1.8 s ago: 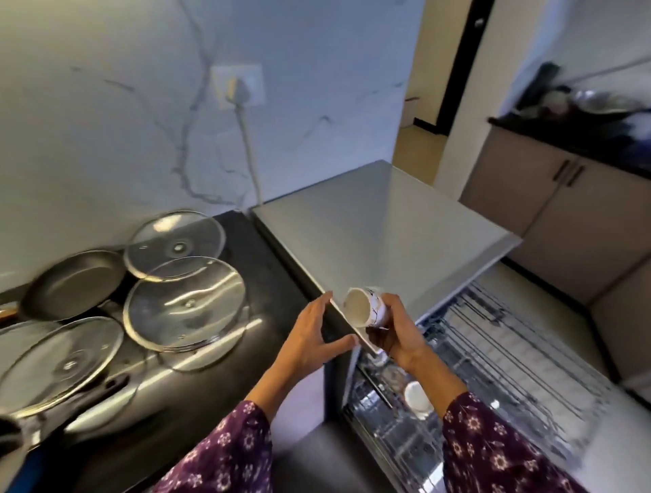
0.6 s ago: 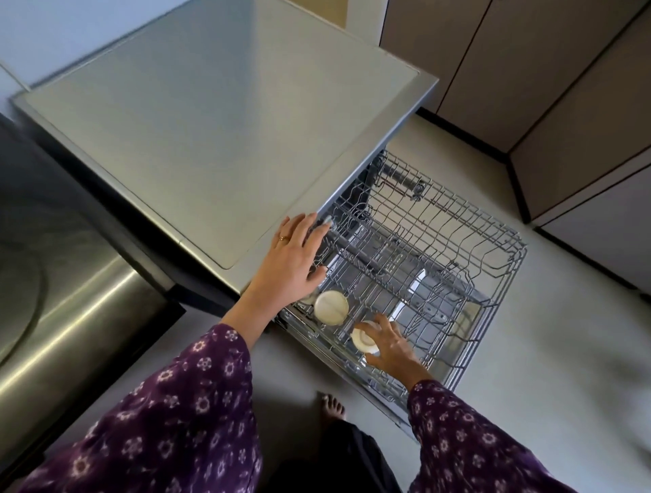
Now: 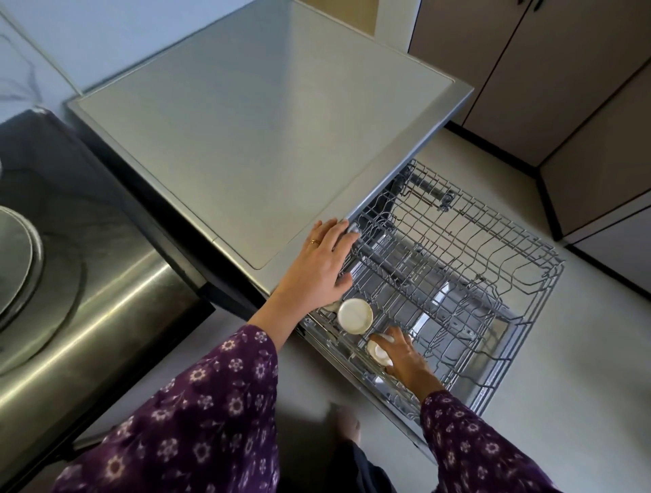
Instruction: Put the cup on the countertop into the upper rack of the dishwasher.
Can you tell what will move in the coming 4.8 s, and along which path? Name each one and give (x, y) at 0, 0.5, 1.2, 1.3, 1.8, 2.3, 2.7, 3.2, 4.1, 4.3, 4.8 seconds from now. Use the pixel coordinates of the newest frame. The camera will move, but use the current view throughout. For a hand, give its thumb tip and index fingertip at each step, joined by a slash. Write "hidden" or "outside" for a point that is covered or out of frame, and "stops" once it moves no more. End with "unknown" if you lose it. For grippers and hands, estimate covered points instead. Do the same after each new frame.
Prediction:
small white patterned cup: hidden hidden hidden hidden hidden hidden hidden hidden outside (70, 289) (406, 291)
left hand: (350, 275)/(351, 232) (342, 278)/(346, 238) outside outside unknown
right hand: (383, 370)/(370, 336) (387, 362)/(379, 327) outside outside outside outside outside outside outside (107, 258)/(69, 291) (416, 280)/(420, 283)

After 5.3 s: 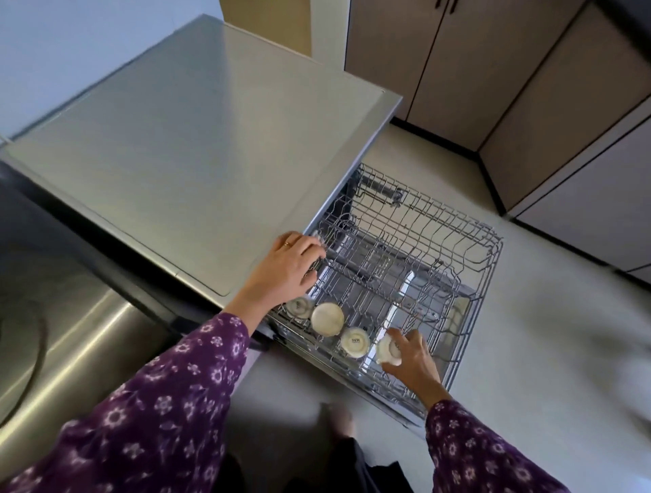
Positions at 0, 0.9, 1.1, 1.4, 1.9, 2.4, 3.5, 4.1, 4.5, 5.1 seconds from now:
small white patterned cup: (390, 350) (383, 361) stops
small white patterned cup: hidden hidden hidden hidden hidden hidden hidden hidden outside (277, 305)
left hand: (316, 273)/(320, 256) (313, 269)/(316, 258) (290, 277)/(292, 260) (98, 354)/(97, 329) outside unknown
right hand: (383, 370)/(388, 333) (396, 376)/(374, 344) (384, 350)/(369, 333) (215, 349)/(206, 345) outside unknown

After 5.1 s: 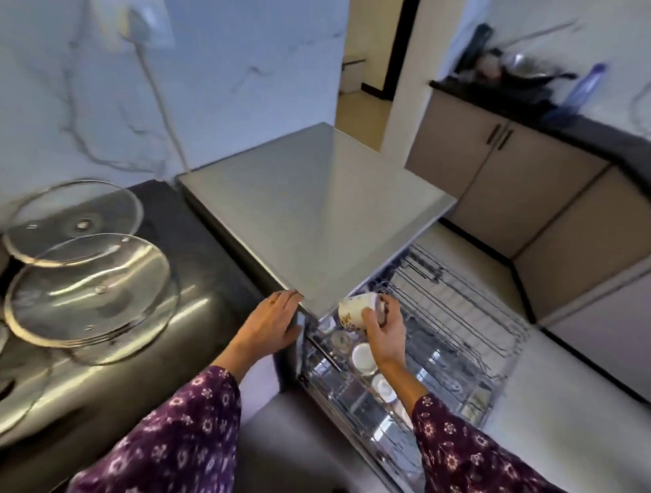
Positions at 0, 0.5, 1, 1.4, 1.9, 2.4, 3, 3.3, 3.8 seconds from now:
small white patterned cup: (360, 311) (431, 376) (425, 383) (448, 430) (439, 437) (434, 432) (433, 435) hidden hidden
left hand: (301, 331)/(297, 303) (320, 337)/(325, 297) (319, 336)/(325, 295) (320, 342)/(329, 303) (319, 343)/(329, 303) (318, 343)/(329, 302) (318, 341)/(329, 302) (301, 328)/(307, 298) outside
right hand: (367, 311)/(373, 298) (421, 382)/(439, 364) (415, 390)/(433, 371) (436, 442)/(455, 419) (432, 452)/(441, 425) (430, 452)/(434, 420) (439, 442)/(440, 413) (395, 372)/(399, 356) (119, 375)/(116, 373)

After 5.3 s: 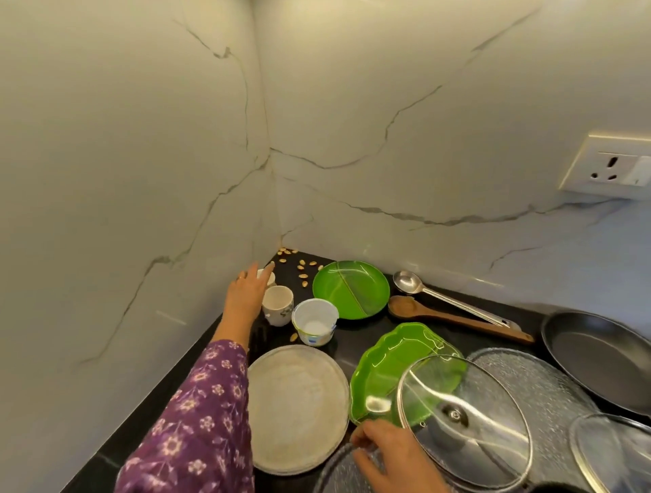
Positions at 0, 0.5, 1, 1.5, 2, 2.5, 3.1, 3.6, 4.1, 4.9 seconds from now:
small cream and white cup: (264, 278) (265, 283) (263, 262) (511, 422) hidden hidden hidden hidden outside outside
left hand: (255, 296)/(269, 259) (256, 298)/(269, 270) (254, 283)/(258, 247) (515, 473)/(488, 370) unknown
right hand: (355, 453)/(350, 440) (353, 438)/(343, 432) (356, 469)/(350, 459) outside unknown

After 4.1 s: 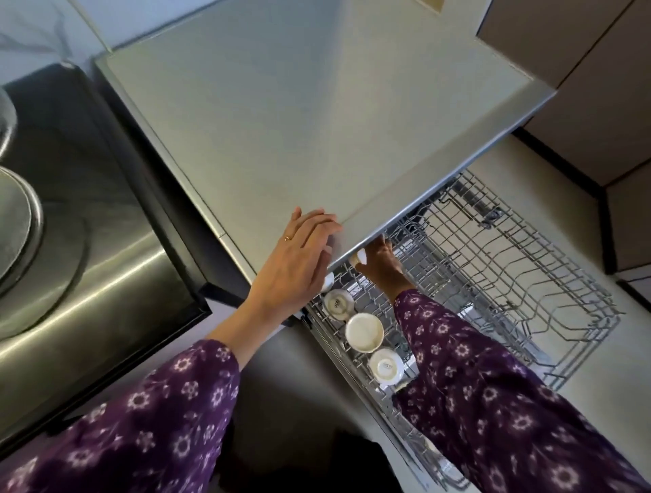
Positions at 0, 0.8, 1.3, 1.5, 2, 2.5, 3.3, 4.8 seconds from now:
left hand: (327, 243)/(336, 228) (324, 244)/(334, 227) (315, 275)/(319, 250) (205, 300)/(206, 272) outside outside outside outside
right hand: (355, 263)/(362, 234) (366, 266)/(364, 233) (332, 301)/(334, 283) (261, 329)/(265, 323) outside outside outside outside

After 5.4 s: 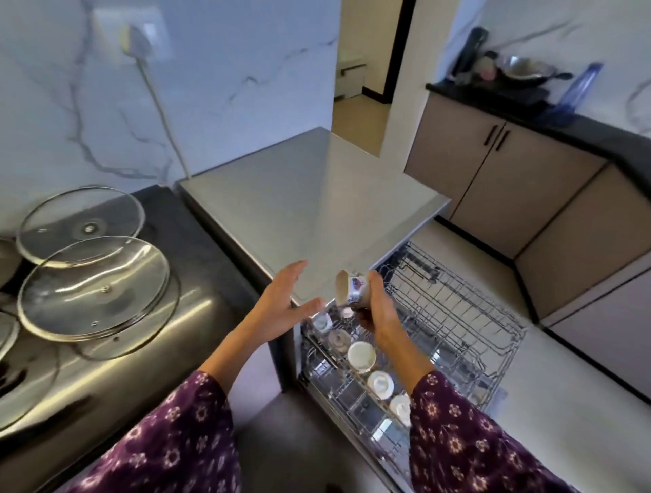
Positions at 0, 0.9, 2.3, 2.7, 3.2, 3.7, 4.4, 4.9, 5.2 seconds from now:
small white patterned cup: (353, 289) (370, 311) (363, 316) (361, 320) (361, 320) hidden hidden hidden hidden
left hand: (325, 303)/(306, 263) (372, 274)/(362, 251) (363, 267)/(355, 255) (301, 286)/(297, 272) outside outside outside outside outside
right hand: (370, 272)/(355, 297) (361, 319)/(368, 295) (362, 324)/(370, 310) (317, 324)/(319, 324) (57, 378)/(67, 375) outside outside outside outside

